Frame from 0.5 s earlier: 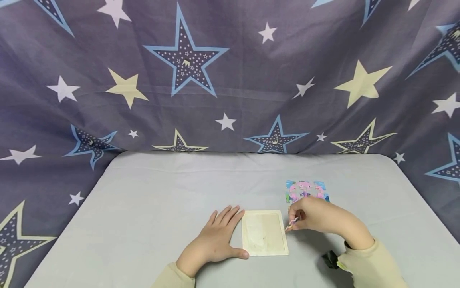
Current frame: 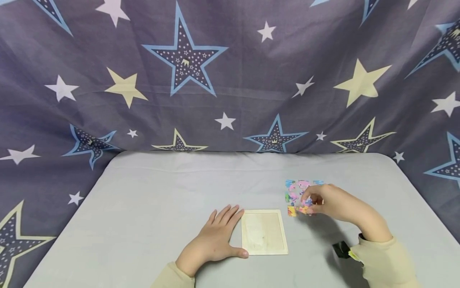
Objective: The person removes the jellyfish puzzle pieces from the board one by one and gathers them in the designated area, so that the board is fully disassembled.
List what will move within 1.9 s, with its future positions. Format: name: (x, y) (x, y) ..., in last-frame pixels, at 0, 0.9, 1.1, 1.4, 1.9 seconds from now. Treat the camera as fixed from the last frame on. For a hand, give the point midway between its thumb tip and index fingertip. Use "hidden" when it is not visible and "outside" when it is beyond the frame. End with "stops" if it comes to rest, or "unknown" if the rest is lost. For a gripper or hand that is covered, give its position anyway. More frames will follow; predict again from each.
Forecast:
colorful jellyfish puzzle piece: (305, 205) (325, 199) (326, 201) (327, 205) (327, 210)
right hand: (299, 210) (318, 197) (318, 197) (320, 201) (321, 206)

